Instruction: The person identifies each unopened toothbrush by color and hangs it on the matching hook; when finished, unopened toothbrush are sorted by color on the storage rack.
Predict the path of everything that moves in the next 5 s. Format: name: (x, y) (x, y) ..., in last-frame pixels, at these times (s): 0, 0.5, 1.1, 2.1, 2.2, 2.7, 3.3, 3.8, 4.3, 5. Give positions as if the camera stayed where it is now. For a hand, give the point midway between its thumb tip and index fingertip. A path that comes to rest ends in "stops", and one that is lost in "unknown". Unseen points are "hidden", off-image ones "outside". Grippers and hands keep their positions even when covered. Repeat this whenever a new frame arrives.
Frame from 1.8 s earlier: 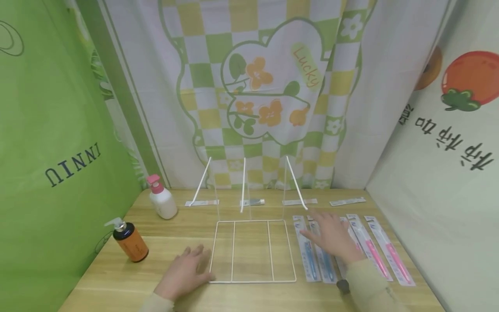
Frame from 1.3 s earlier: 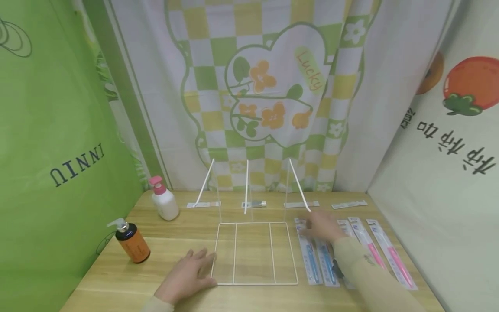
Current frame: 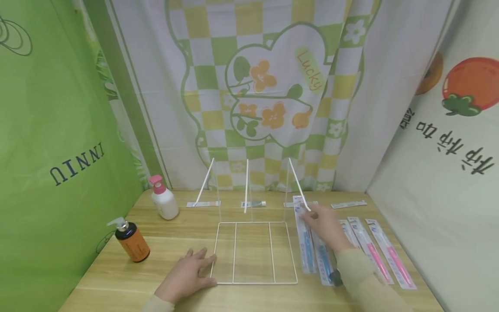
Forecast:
blue toothbrush in package: (305, 236) (285, 231) (253, 244) (248, 211) (247, 207) (248, 192) (248, 189) stops
right hand: (303, 210) (286, 209) (255, 226) (252, 197) (252, 193) (253, 178) (252, 175) (253, 175) (254, 176) (282, 193)

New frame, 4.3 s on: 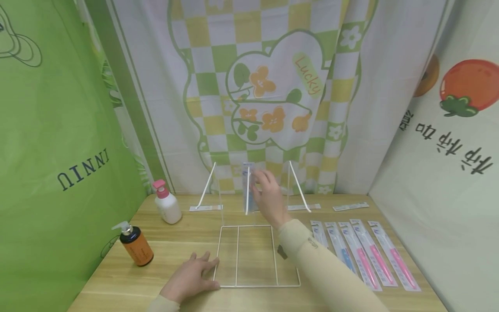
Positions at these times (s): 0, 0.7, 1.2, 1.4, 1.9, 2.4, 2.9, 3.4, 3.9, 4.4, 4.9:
blue toothbrush in package: (320, 238) (320, 238) (320, 238) (320, 238) (327, 249) (327, 248) (331, 244) (333, 236) (308, 240) (276, 244) (259, 250)
right hand: (255, 178) (283, 196) (314, 215) (321, 223) (321, 231) (322, 229) (322, 221) (311, 211) (289, 214) (270, 221) (255, 229)

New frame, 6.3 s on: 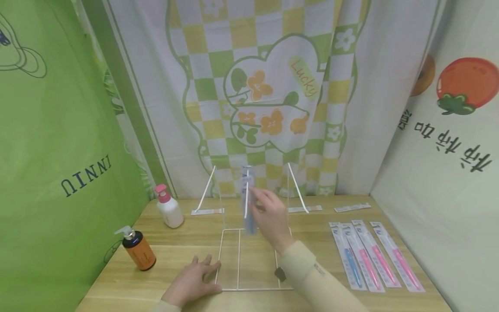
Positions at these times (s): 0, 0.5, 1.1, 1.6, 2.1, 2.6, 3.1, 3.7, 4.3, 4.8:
right hand: (253, 195) (253, 189) (253, 187) (254, 186) (256, 188) (278, 197) (313, 210) (340, 230) (342, 231) (339, 226)

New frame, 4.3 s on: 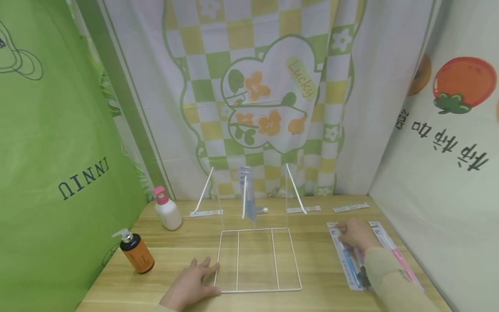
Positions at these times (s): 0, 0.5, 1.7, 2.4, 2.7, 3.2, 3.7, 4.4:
blue toothbrush in package: (345, 257) (344, 255) (285, 250) (254, 255) (250, 253) (249, 242) (248, 223) (248, 210)
right hand: (341, 231) (338, 226) (286, 225) (258, 234) (251, 235) (251, 228) (252, 212) (252, 197)

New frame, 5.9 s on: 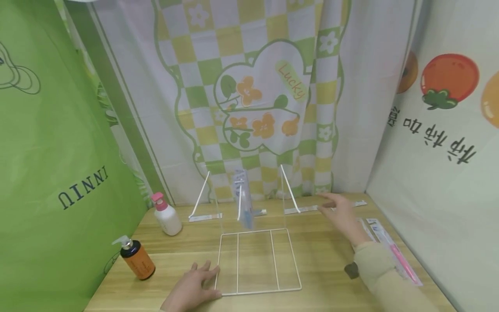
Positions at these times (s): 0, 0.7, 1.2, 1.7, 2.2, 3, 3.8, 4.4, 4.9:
pink toothbrush in package: (361, 254) (361, 254) (361, 254) (359, 254) (359, 253) (333, 235) (303, 250) (293, 224) (286, 206)
right hand: (320, 200) (359, 221) (359, 224) (351, 227) (351, 226) (333, 207) (303, 229) (296, 211) (289, 194)

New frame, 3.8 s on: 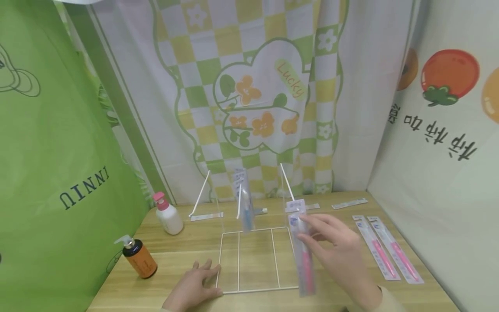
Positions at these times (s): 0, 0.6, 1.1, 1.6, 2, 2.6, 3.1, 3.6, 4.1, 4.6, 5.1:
pink toothbrush in package: (302, 248) (293, 223) (286, 205) (284, 195) (283, 192) stops
right hand: (302, 227) (296, 210) (289, 192) (286, 182) (285, 179) (286, 180) (302, 184) (350, 206) (367, 224) stops

